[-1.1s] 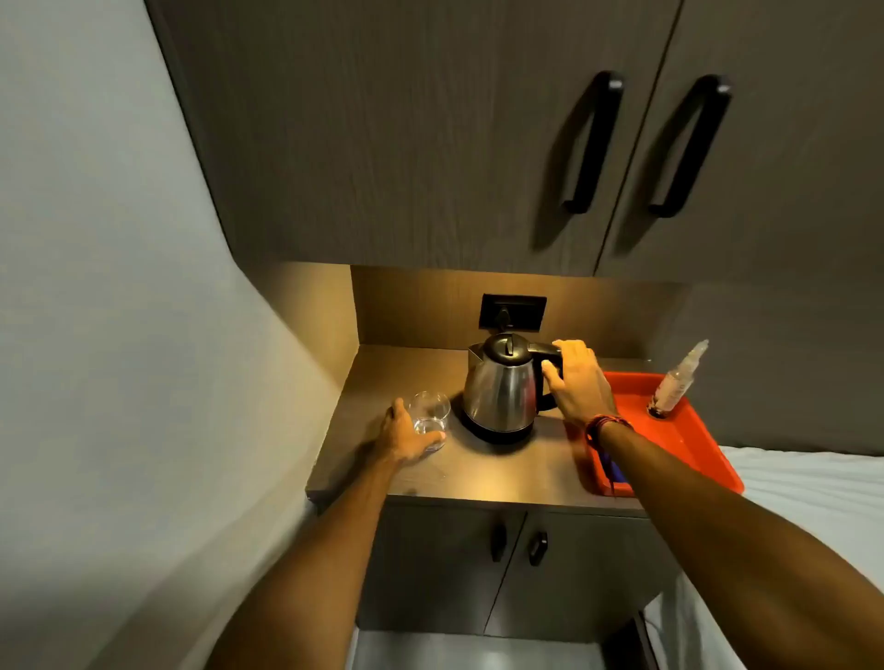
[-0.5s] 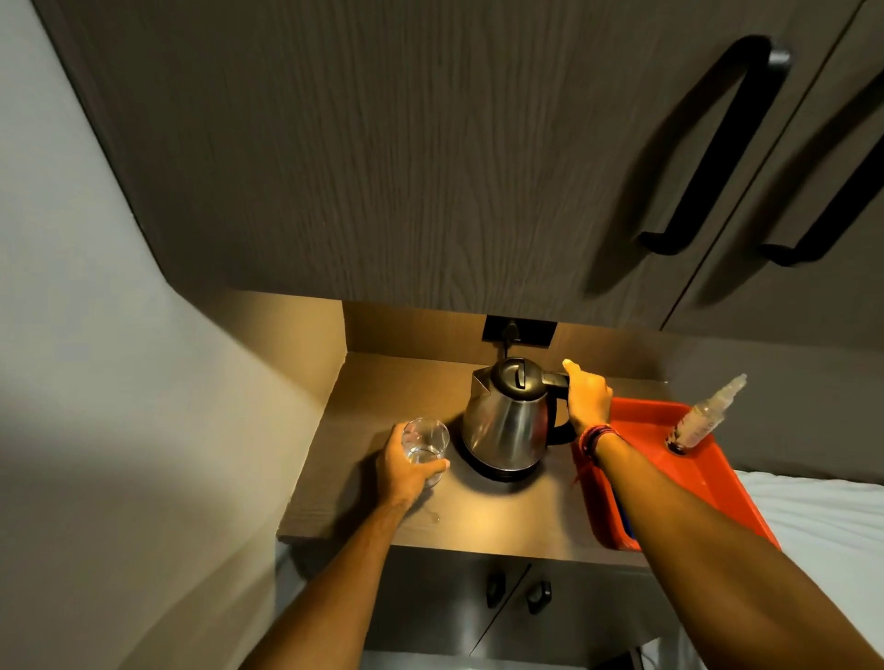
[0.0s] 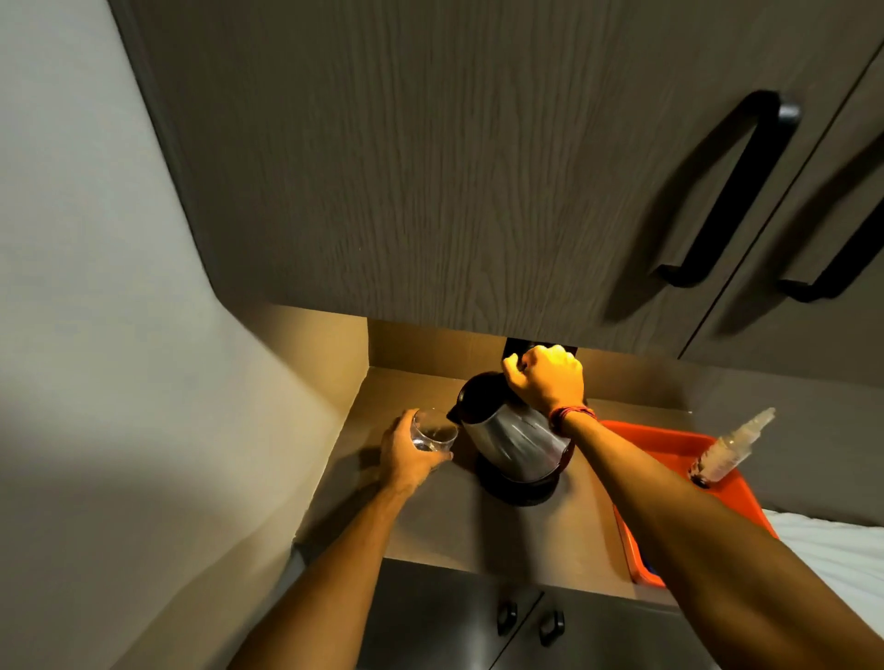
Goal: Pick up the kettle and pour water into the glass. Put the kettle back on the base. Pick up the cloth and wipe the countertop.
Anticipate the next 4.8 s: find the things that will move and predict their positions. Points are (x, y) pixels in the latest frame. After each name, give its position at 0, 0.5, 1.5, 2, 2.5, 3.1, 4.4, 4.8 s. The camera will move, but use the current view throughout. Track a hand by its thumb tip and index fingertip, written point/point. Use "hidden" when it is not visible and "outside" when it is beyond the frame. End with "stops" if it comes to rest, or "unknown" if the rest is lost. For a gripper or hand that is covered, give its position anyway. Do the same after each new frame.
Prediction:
stainless steel electric kettle: (514, 432) (483, 431) (469, 428) (508, 421) (529, 439) stops
clear drinking glass: (434, 432) (414, 448) (403, 453) (429, 426) (438, 443) (442, 454) stops
blue cloth: (650, 551) (650, 551) (650, 551) (650, 551) (650, 551) (650, 551) (556, 512) (457, 527)
left hand: (454, 455)/(422, 417) (433, 468)/(415, 429) (425, 474)/(403, 434) (454, 446)/(422, 407) (459, 465)/(426, 426) (507, 407)/(493, 385) (546, 504)/(532, 513) (452, 518)/(416, 510)
right hand: (513, 362)/(534, 387) (458, 367)/(470, 368) (426, 374)/(453, 390) (522, 345)/(536, 376) (584, 391)/(584, 416) (640, 419)/(627, 428) (568, 514)/(567, 507) (473, 530)/(488, 503)

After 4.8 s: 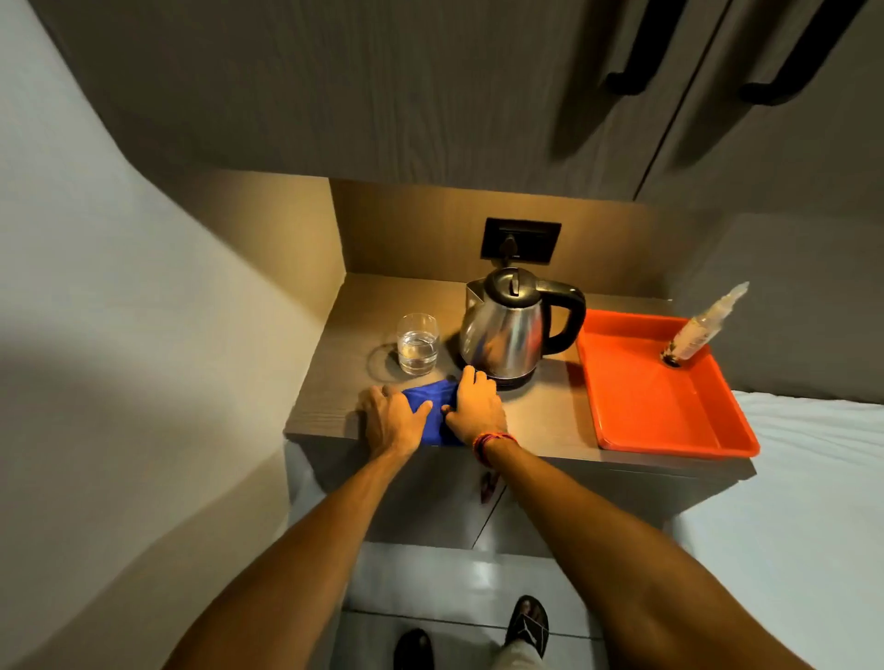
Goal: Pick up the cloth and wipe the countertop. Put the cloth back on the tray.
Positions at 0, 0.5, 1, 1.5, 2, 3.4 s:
clear drinking glass: (417, 345) (420, 333) (353, 323) (329, 294) (409, 329) (422, 349)
blue cloth: (435, 410) (433, 409) (425, 362) (356, 381) (442, 399) (626, 389)
left hand: (429, 401)/(395, 398) (448, 349)/(405, 316) (380, 340)/(338, 311) (358, 310)/(314, 285) (432, 349)/(398, 316) (609, 363)/(597, 379)
right hand: (448, 410)/(463, 386) (414, 422)/(412, 389) (403, 371)/(409, 341) (336, 405)/(332, 373) (419, 414)/(426, 378) (650, 364)/(640, 370)

